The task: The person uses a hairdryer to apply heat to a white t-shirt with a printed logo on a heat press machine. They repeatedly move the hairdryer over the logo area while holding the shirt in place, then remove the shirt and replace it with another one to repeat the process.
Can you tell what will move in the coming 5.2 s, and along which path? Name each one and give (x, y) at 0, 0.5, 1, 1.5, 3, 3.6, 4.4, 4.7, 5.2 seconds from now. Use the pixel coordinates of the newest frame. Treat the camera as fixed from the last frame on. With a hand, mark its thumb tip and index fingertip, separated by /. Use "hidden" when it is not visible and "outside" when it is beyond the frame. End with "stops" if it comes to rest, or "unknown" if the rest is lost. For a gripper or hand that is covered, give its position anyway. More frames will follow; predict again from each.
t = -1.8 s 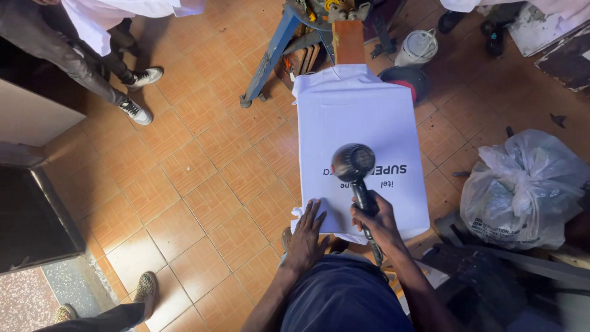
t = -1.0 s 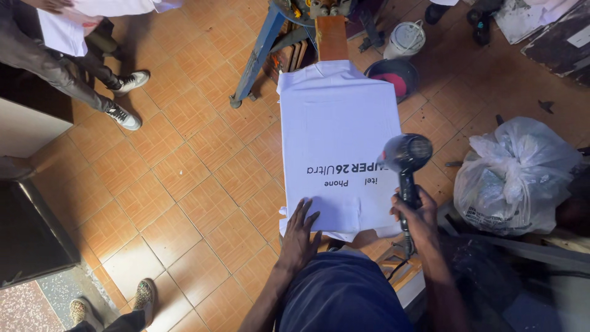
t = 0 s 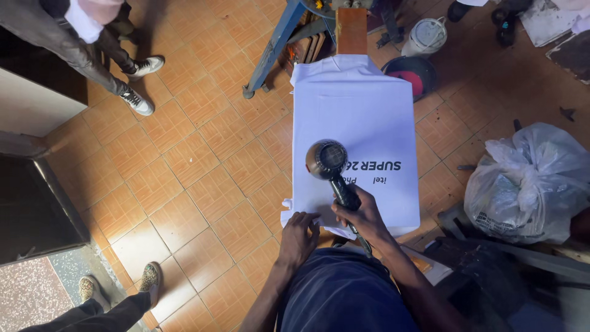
black hairdryer: (332, 171) (414, 174) (375, 170) (332, 181) (385, 189) (394, 188) (323, 171) (343, 171) (366, 182)
left hand: (318, 225)/(319, 219) (322, 224)/(322, 226) (321, 226)/(324, 226) (312, 225)/(317, 223) (329, 216)/(330, 199) (347, 193)/(344, 165) (323, 182)/(332, 180) (347, 189)/(353, 187) (370, 202)/(377, 198)
right hand: (333, 208)/(334, 197) (400, 207)/(405, 200) (366, 205)/(371, 196) (337, 218)/(337, 208) (381, 225)/(381, 216) (384, 223)/(385, 214) (326, 208)/(329, 194) (342, 207)/(344, 184) (363, 219)/(359, 210)

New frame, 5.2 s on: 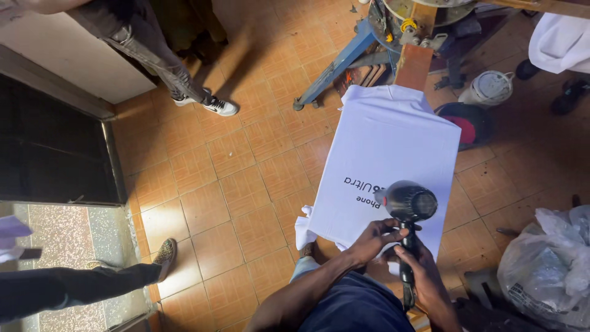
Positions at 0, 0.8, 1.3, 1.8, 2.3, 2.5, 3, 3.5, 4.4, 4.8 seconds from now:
black hairdryer: (407, 212) (408, 211) (396, 201) (410, 203) (403, 207) (376, 206) (445, 223) (385, 210) (439, 211) (369, 192)
left hand: (409, 231)/(416, 230) (391, 229)/(397, 220) (359, 229)/(359, 211) (355, 238)/(350, 206) (341, 234)/(344, 217) (337, 233)/(341, 219) (341, 230)/(335, 200) (343, 232)/(326, 199) (340, 235)/(325, 200) (338, 238)/(325, 204)
right hand: (395, 248)/(392, 239) (395, 243)/(395, 230) (384, 236)/(385, 222) (397, 235)/(397, 227) (391, 243)/(393, 231) (370, 238)/(371, 224) (426, 254)/(429, 253) (375, 244)/(378, 226) (418, 239)/(424, 231) (360, 225)/(365, 212)

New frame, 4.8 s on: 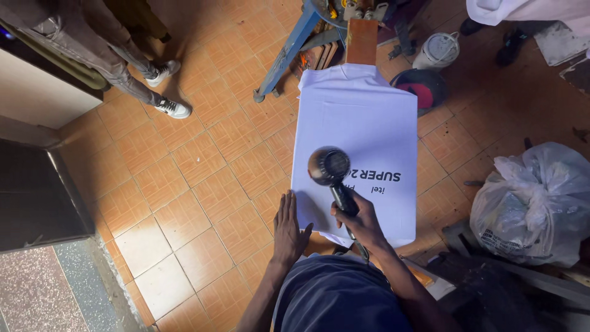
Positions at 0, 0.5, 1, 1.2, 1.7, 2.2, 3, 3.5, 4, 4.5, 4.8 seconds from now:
black hairdryer: (333, 177) (413, 187) (380, 198) (359, 202) (344, 218) (348, 219) (381, 220) (390, 217) (367, 209) (335, 213) (345, 214)
left hand: (313, 227)/(294, 196) (316, 218)/(302, 190) (340, 222)/(331, 192) (345, 224)/(329, 186) (344, 216)/(334, 186) (353, 217)/(341, 187) (387, 219)/(381, 183) (392, 220)/(384, 181) (337, 218)/(328, 191) (337, 218)/(328, 178) (339, 219)/(335, 182)
right hand: (330, 212)/(332, 198) (398, 217)/(403, 218) (373, 229)/(375, 215) (358, 233)/(360, 212) (390, 225)/(370, 225) (370, 239)/(355, 242) (381, 255)/(384, 254) (393, 250)/(393, 255) (377, 239)/(372, 247) (343, 242)/(342, 252) (346, 249)/(350, 253)

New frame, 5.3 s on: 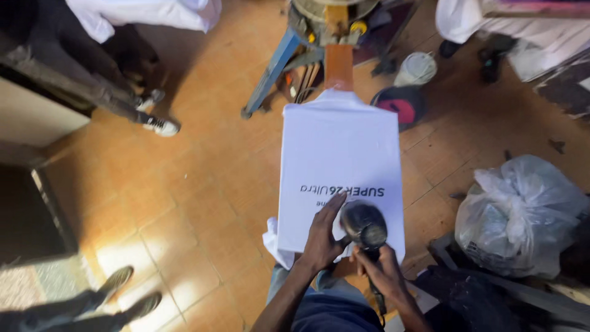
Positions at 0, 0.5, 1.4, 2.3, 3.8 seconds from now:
black hairdryer: (365, 231) (377, 211) (348, 200) (316, 198) (335, 202)
left hand: (351, 237)/(346, 194) (310, 255)/(310, 231) (301, 256)/(305, 231) (299, 254)/(301, 238) (306, 253)/(308, 239)
right hand: (353, 248)/(354, 255) (359, 225)/(359, 225) (335, 224)/(336, 213) (306, 220)/(307, 212) (323, 225)/(324, 215)

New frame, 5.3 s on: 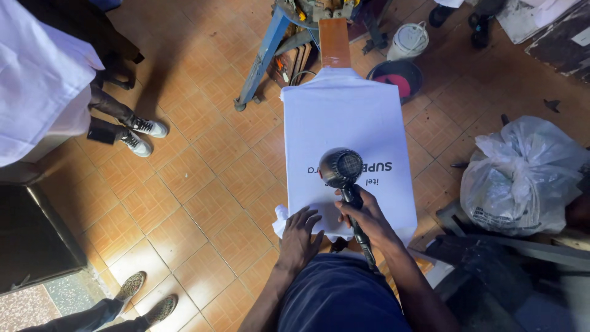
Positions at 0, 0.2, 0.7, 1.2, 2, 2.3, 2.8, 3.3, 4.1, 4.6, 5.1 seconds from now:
black hairdryer: (345, 180) (376, 178) (410, 181) (357, 190) (357, 183) (334, 179) (407, 166) (363, 174) (396, 192) (358, 193) (367, 190)
left hand: (323, 233)/(320, 218) (322, 233)/(319, 219) (322, 231)/(320, 218) (321, 233)/(320, 219) (322, 232)/(320, 219) (321, 234)/(319, 220) (324, 237)/(324, 225) (329, 239)/(330, 226) (327, 238)/(327, 226) (327, 241)/(327, 223) (320, 239)/(320, 225)
right hand: (334, 204)/(335, 194) (361, 201)/(363, 192) (393, 203)/(394, 194) (347, 215)/(346, 205) (346, 207)/(345, 200) (325, 203)/(325, 193) (390, 188)/(393, 179) (351, 197)/(353, 189) (379, 214)/(381, 206) (349, 218)/(350, 211) (356, 215)/(356, 207)

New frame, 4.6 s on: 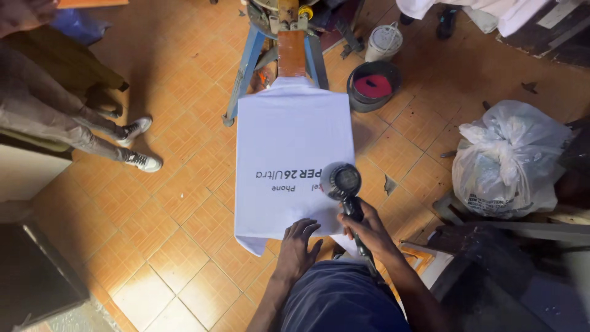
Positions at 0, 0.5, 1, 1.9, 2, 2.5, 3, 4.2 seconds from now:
black hairdryer: (345, 192) (353, 188) (363, 190) (379, 180) (383, 179) (410, 163) (412, 156) (357, 170)
left hand: (321, 243)/(320, 225) (314, 242)/(312, 227) (321, 237)/(309, 208) (336, 240)/(329, 212) (340, 239)/(330, 211) (337, 240)/(327, 213) (332, 242)/(327, 215) (338, 244)/(334, 218)
right hand: (338, 217)/(339, 210) (346, 213)/(344, 206) (352, 214)/(353, 207) (367, 203)/(368, 195) (370, 202)/(372, 195) (393, 187)/(396, 180) (395, 179)/(397, 173) (349, 193)/(347, 184)

